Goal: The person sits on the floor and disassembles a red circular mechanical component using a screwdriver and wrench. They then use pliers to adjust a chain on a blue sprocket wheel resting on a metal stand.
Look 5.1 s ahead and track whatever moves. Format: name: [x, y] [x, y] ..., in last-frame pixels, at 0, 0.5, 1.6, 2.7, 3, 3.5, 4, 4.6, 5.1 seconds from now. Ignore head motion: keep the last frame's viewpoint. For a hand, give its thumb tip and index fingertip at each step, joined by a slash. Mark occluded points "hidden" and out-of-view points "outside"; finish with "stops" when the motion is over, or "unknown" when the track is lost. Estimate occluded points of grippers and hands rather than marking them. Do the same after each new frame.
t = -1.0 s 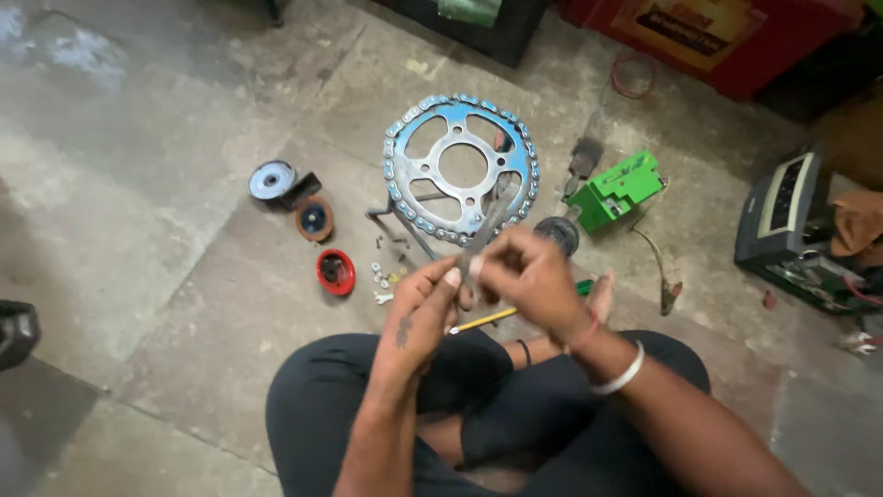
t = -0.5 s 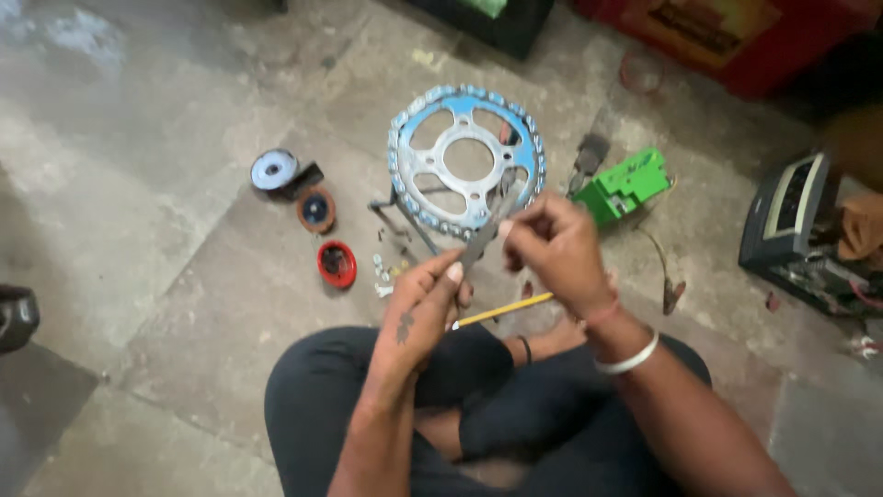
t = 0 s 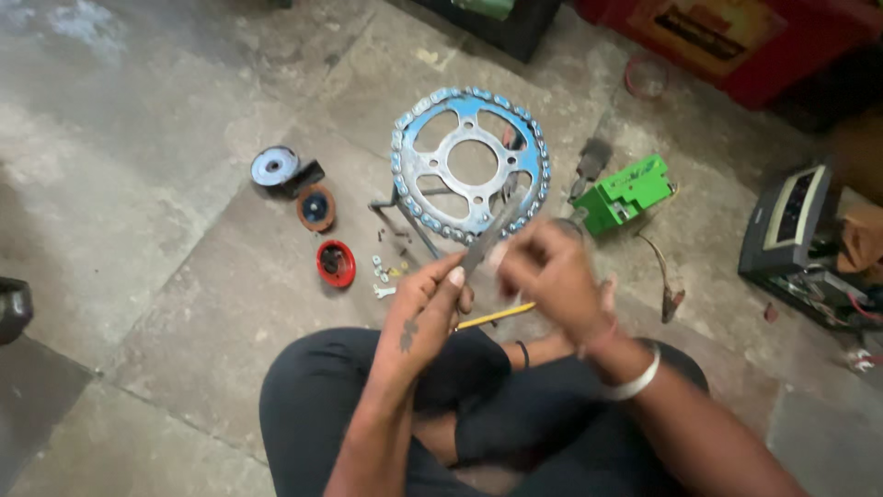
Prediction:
flat metal file: [490, 235] [494, 233] [480, 232] [525, 244] [546, 255] [542, 265] [548, 272] [549, 267] [546, 263]
small metal contact piece: [487, 246] [475, 264] [523, 276] [528, 285] [525, 290] hidden hidden hidden hidden
left hand: [460, 274]/[479, 255] [461, 270]/[476, 252] [457, 270]/[479, 261] [492, 276]/[507, 274] [509, 285]/[520, 265] [523, 294]/[520, 274] [517, 296]/[520, 282] [512, 295]/[513, 277] [513, 288]/[515, 274]
right hand: [505, 245]/[514, 249] [495, 250]/[506, 254] [531, 275]/[542, 266] [539, 294]/[546, 284] [540, 285]/[541, 278] [532, 288]/[531, 282] [529, 289]/[523, 281] [525, 294]/[523, 286] [523, 294]/[518, 290]

